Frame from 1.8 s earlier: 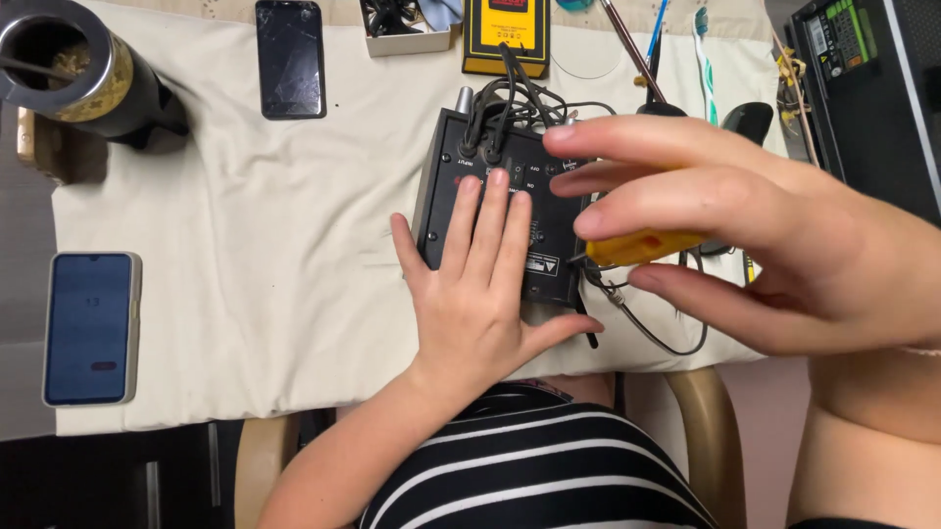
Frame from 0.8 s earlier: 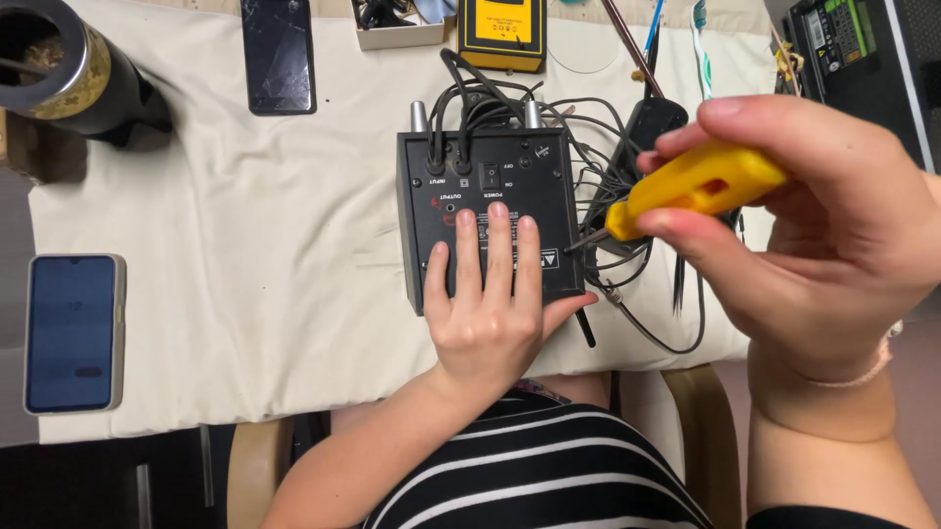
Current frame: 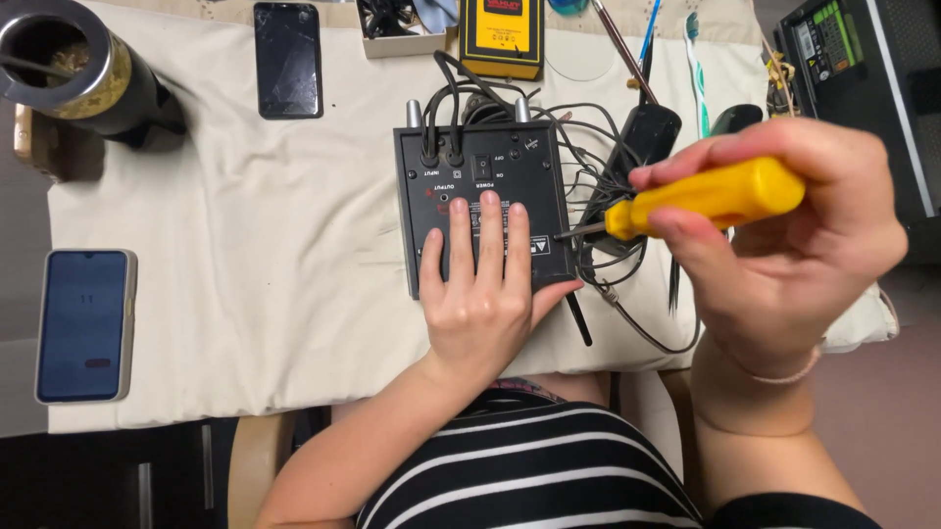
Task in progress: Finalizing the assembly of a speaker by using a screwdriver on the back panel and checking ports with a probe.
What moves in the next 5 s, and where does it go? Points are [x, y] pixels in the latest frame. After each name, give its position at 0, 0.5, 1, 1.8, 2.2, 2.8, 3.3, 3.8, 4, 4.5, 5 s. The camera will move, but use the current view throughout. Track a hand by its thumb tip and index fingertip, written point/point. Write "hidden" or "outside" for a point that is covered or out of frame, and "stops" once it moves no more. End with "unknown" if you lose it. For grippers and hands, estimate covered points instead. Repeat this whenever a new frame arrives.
yellow-handled screwdriver: [679, 203] [697, 200] [702, 175] [653, 189] [672, 239] [639, 200] [654, 184] [706, 233] [672, 217] [588, 221] [650, 241]
left hand: [591, 278]/[516, 209] [571, 281]/[504, 209] [547, 271]/[507, 211] [506, 264]/[515, 216] [503, 265]/[505, 210] [507, 268]/[513, 210] [507, 261]/[511, 208] [517, 258]/[531, 217] [513, 263]/[526, 220] [503, 255]/[517, 217] [505, 252]/[517, 218]
right hand: [665, 198]/[729, 156] [759, 203]/[743, 106] [711, 121]/[748, 116] [721, 172]/[668, 141] [757, 203]/[781, 189] [803, 130]/[750, 118] [663, 194]/[653, 163] [722, 215]/[740, 224] [656, 246]/[699, 196] [601, 214]/[626, 187] [681, 270]/[676, 198]

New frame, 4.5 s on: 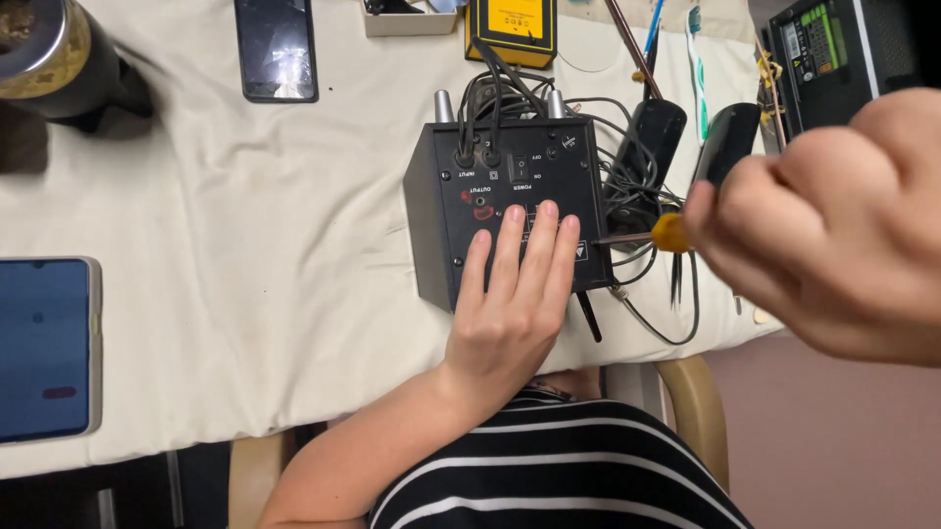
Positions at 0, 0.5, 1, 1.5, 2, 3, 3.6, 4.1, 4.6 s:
yellow-handled screwdriver: [676, 232] [718, 249] [660, 241] [683, 251] [735, 34] [667, 46] [677, 173] [726, 269] [756, 256]
black speaker box with cables: [510, 210] [513, 214] [508, 214] [510, 217] [511, 212] [504, 190] stops
left hand: [560, 262]/[573, 221] [563, 259]/[575, 223] [561, 257]/[574, 218] [564, 247]/[573, 219] [558, 248]/[573, 213] [613, 242]/[634, 185] [604, 197]/[609, 195] [587, 222]/[570, 213] [593, 253]/[581, 243]
right hand: [695, 225]/[722, 197] [748, 277]/[752, 206] [722, 234]/[774, 246] [742, 249]/[774, 278] [678, 103]/[704, 93] [604, 90]/[634, 74] [657, 207]/[647, 179] [726, 295]/[715, 244] [780, 278]/[740, 257]

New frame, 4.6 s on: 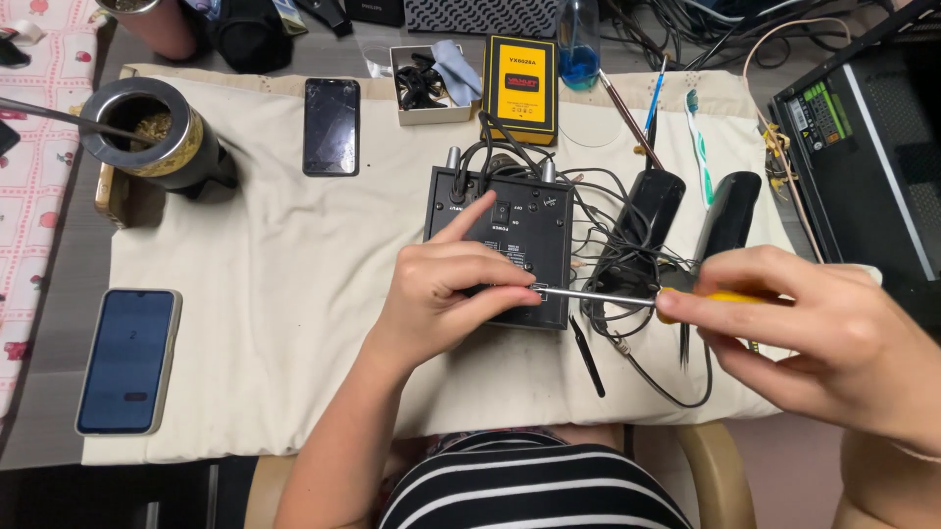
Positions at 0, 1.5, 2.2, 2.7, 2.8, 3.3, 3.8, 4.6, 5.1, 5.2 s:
yellow-handled screwdriver: [688, 304] [667, 240] [615, 266] [629, 276] [615, 301] [608, 293] [600, 296] [610, 308] [624, 273] [603, 264]
left hand: [538, 295]/[528, 287] [557, 309]/[545, 307] [543, 321]/[535, 311] [566, 309]/[569, 299] [563, 312]/[567, 300] [385, 326]/[330, 292] [175, 412]/[73, 415] [199, 377]/[69, 378] [572, 311]/[583, 297] [569, 310]/[580, 295]
right hand: [715, 325]/[669, 304] [682, 222]/[721, 174] [609, 291]/[640, 187] [630, 314]/[661, 216] [633, 314]/[612, 262] [568, 268]/[614, 263] [584, 278]/[619, 254] [643, 324]/[598, 252] [599, 318]/[607, 197] [658, 308]/[606, 224]

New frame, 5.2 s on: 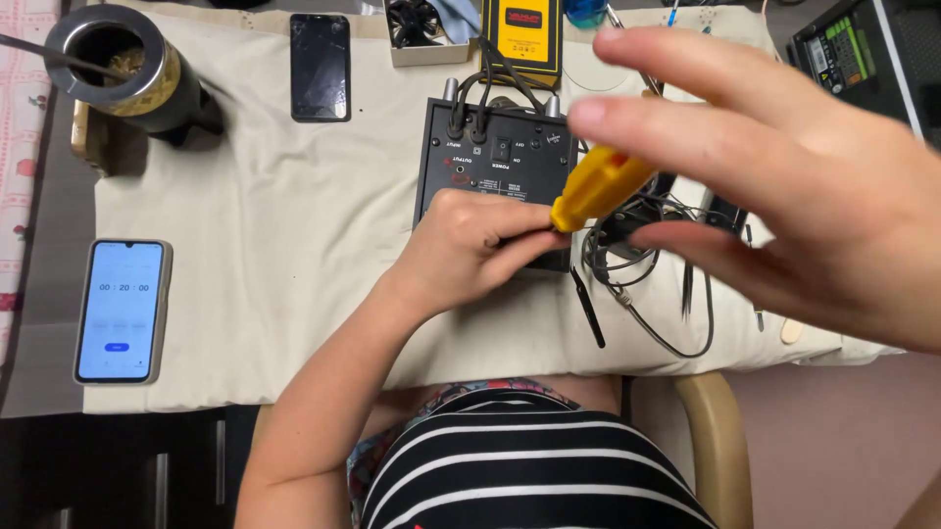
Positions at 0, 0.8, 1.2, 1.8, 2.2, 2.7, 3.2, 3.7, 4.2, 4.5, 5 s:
yellow-handled screwdriver: [597, 185] [590, 217] [585, 212] [593, 225] [588, 226] [583, 230] [587, 252] [590, 269] [602, 291] [658, 274] [817, 239]
black speaker box with cables: [496, 184] [496, 184] [496, 184] [496, 184] [496, 184] [496, 184] [496, 184] [493, 190] [497, 205] [487, 193] [471, 198]
left hand: [562, 242]/[573, 226] [549, 255]/[564, 241] [547, 254]/[565, 242] [547, 257]/[570, 249] [548, 257]/[569, 250] [547, 258]/[559, 255] [445, 240]/[400, 117] [428, 232]/[409, 119] [434, 242]/[416, 134] [453, 256]/[398, 150] [445, 257]/[391, 151]
right hand: [654, 224]/[599, 124] [596, 242]/[710, 182] [637, 222]/[675, 189] [590, 212]/[722, 216] [611, 238]/[656, 202] [635, 208]/[598, 209] [604, 276]/[564, 238] [634, 305]/[565, 255] [671, 283]/[636, 284] [660, 290]/[682, 252] [804, 259]/[832, 238]

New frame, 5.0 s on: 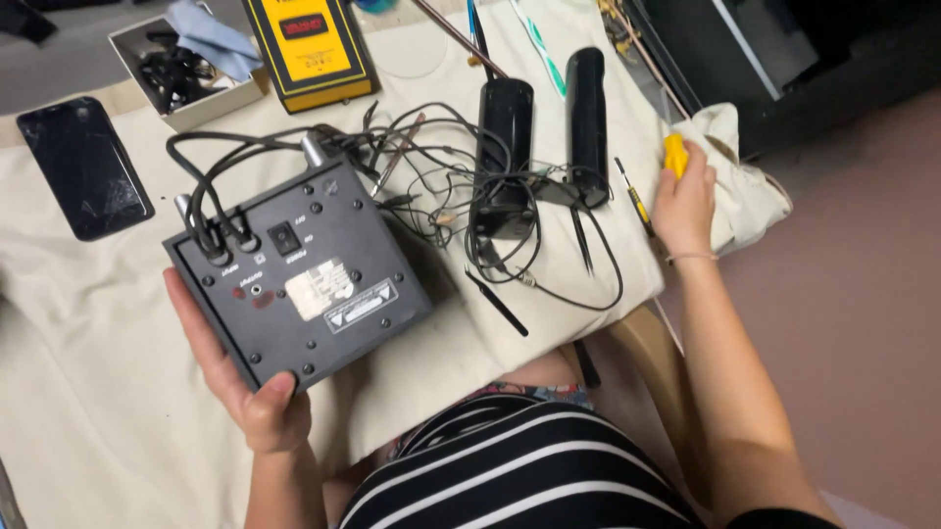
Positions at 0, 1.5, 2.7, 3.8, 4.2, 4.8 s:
yellow-handled screwdriver: [675, 147] [613, 174] stops
black speaker box with cables: [301, 275] [287, 315] [302, 307] [285, 311] stops
thin brush with glittery pink handle: [398, 153] hidden [168, 264] [149, 293] [141, 303] [157, 184]
left hand: [277, 377]/[168, 276] [291, 399]/[156, 312] [314, 409]/[177, 281] [291, 420]/[166, 287] [301, 404]/[165, 285] [293, 408]/[159, 288]
right hand: [670, 172]/[687, 142] [405, 173]/[390, 163] [201, 243]/[257, 256] [206, 257]/[262, 280] [192, 266]/[264, 269] [237, 196]/[241, 205]

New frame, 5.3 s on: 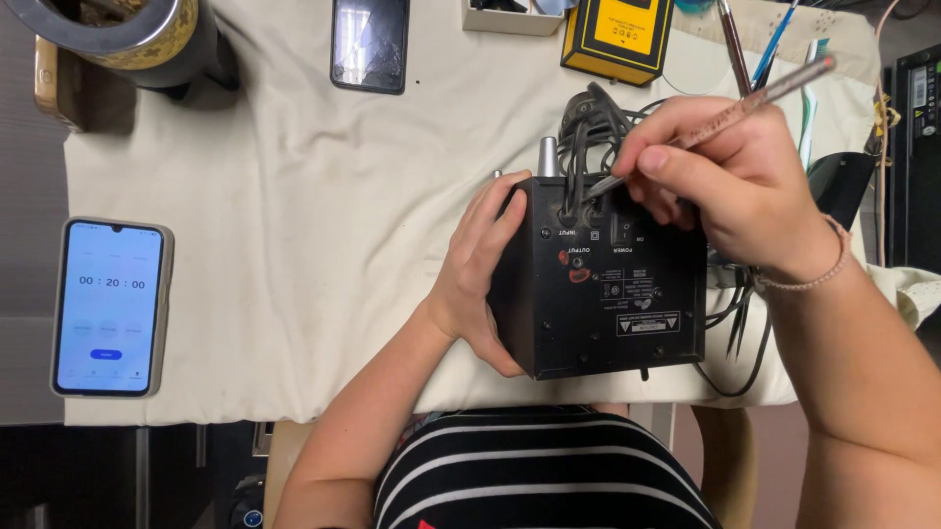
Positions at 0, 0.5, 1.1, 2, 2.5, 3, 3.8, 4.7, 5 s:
thin brush with glittery pink handle: [706, 131] [705, 192] [717, 150] [677, 169] [700, 226] [695, 237] [565, 131] [688, 268] [731, 256]
right hand: [640, 155]/[621, 169] [641, 194]/[622, 196] [669, 154]/[643, 173] [619, 186]/[615, 192] [639, 223]/[630, 228] [634, 217]/[621, 213] [532, 178]/[548, 186] [632, 250]/[615, 245] [676, 247]/[649, 249]

